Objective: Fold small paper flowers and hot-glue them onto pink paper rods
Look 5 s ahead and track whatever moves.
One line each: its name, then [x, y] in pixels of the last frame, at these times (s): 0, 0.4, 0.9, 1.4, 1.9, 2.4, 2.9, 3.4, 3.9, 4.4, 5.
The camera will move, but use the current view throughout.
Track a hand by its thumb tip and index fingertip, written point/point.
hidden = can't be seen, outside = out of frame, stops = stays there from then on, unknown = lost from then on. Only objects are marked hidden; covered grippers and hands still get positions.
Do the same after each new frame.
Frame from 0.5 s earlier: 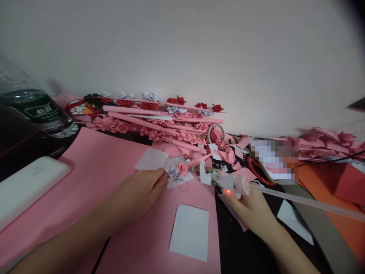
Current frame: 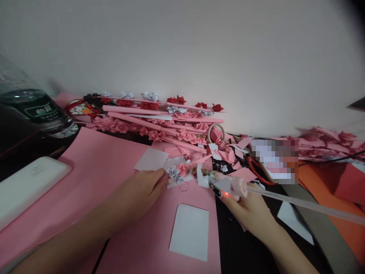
pink hot glue gun: [225, 184] [228, 180] [228, 179] [229, 179] [232, 176] [235, 175] [238, 162] [235, 158] [233, 160] [234, 156] [234, 156]
pink paper rod with flowers: [177, 171] [177, 172] [178, 172] [178, 172] [178, 172] [176, 170] [171, 164] stops
left hand: [166, 176]/[161, 189] [166, 177]/[162, 189] [166, 178]/[162, 189] [166, 178]/[162, 189] [166, 177]/[162, 189] [164, 176]/[160, 188] [160, 170]/[156, 182] [159, 169]/[155, 179] [159, 169]/[154, 181] stops
right hand: [222, 188]/[215, 188] [222, 186]/[213, 181] [223, 185]/[213, 182] [224, 186]/[225, 195] [228, 184]/[227, 192] [231, 182]/[229, 182] [246, 174]/[242, 156] [245, 171]/[241, 154] [243, 167]/[238, 156] [214, 171]/[208, 167] [213, 173]/[210, 172]

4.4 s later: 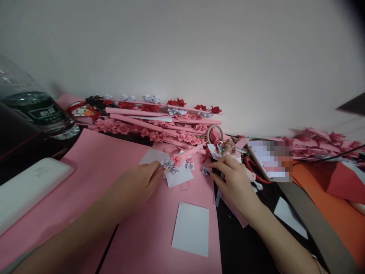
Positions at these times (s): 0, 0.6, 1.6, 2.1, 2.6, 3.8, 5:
pink paper rod with flowers: [172, 163] [173, 164] [180, 175] [181, 175] [181, 176] stops
small white paper flower: [205, 171] [206, 173] [195, 173] [194, 173] [195, 175] [195, 175] hidden
left hand: [160, 170]/[156, 180] [162, 170]/[157, 183] [168, 179]/[165, 188] [169, 180]/[165, 188] [171, 180]/[167, 188] stops
right hand: [214, 170]/[208, 167] [212, 172]/[209, 172] [208, 175]/[199, 174] [204, 177]/[198, 174] [203, 177]/[196, 176] [202, 178]/[199, 185] [199, 180]/[192, 176]

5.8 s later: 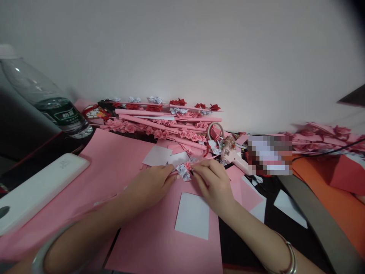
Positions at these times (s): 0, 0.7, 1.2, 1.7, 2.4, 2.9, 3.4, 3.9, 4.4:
right hand: [198, 172]/[192, 170] [194, 178]/[190, 175] [193, 177]/[189, 174] [198, 177]/[193, 172] [198, 171]/[191, 168] [197, 172]/[190, 169] [207, 171]/[200, 164] [204, 173]/[199, 171] [195, 179]/[192, 177]

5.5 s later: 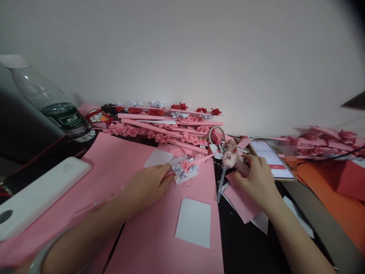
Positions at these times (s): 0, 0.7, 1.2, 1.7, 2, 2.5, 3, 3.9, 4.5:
pink hot glue gun: [233, 158] [239, 156] [270, 150] [231, 165] [228, 167] [227, 171] [226, 176] [230, 170] [228, 170]
pink paper rod with flowers: [180, 168] [179, 169] [174, 162] [176, 168] stops
left hand: [171, 174]/[166, 180] [170, 175]/[164, 180] [165, 169]/[159, 176] [169, 174]/[163, 180] [169, 174]/[162, 181] [170, 174]/[163, 182] [173, 173]/[165, 185] [169, 174]/[161, 181] [169, 173]/[162, 180]
right hand: [238, 169]/[243, 155] [240, 165]/[241, 153] [252, 157]/[253, 162] [224, 175]/[228, 182] [222, 175]/[227, 185] [224, 177]/[219, 174] [220, 180]/[220, 173] [223, 177]/[216, 169] [223, 176]/[218, 173]

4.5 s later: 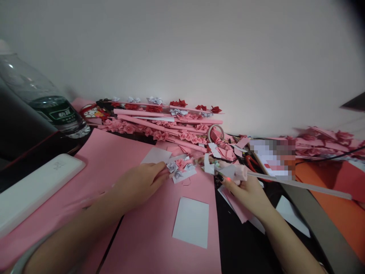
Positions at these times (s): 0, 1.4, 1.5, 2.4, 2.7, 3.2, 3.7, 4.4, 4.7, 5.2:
pink hot glue gun: [228, 170] [238, 156] [235, 156] [223, 175] [247, 160] [249, 156] [247, 154] [243, 151] stops
pink paper rod with flowers: [174, 166] [164, 151] [164, 151] [165, 152] [164, 152] [164, 151] [165, 152] [174, 163] [175, 165] [176, 167]
left hand: [167, 172]/[160, 179] [157, 160]/[152, 167] [157, 160]/[152, 169] [158, 160]/[151, 169] [157, 159]/[152, 168] [157, 160]/[152, 168] [158, 161]/[151, 170] [164, 169]/[157, 178] [165, 171]/[158, 180] [166, 173]/[159, 180]
right hand: [223, 176]/[217, 172] [245, 168]/[242, 150] [242, 168]/[239, 150] [246, 184]/[229, 169] [263, 162]/[252, 156] [263, 155]/[256, 150] [262, 152]/[257, 155] [230, 164]/[228, 163] [229, 166]/[227, 165] [229, 164]/[225, 163]

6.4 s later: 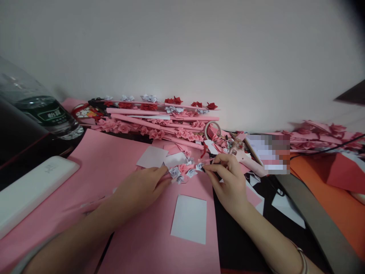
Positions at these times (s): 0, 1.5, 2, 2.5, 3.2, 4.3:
pink paper rod with flowers: [178, 170] [177, 169] [180, 171] [180, 171] [179, 172] [150, 139]
small white paper flower: [200, 167] [191, 170] [192, 172] [192, 173] [193, 174] [157, 114]
left hand: [167, 177]/[164, 180] [169, 174]/[168, 180] [172, 176]/[171, 182] [173, 177]/[170, 183] [171, 178]/[169, 182] [154, 140]/[160, 137]
right hand: [210, 168]/[204, 168] [202, 173]/[198, 170] [200, 175]/[196, 176] [199, 175]/[195, 177] [209, 167]/[202, 168] [230, 165]/[223, 160]

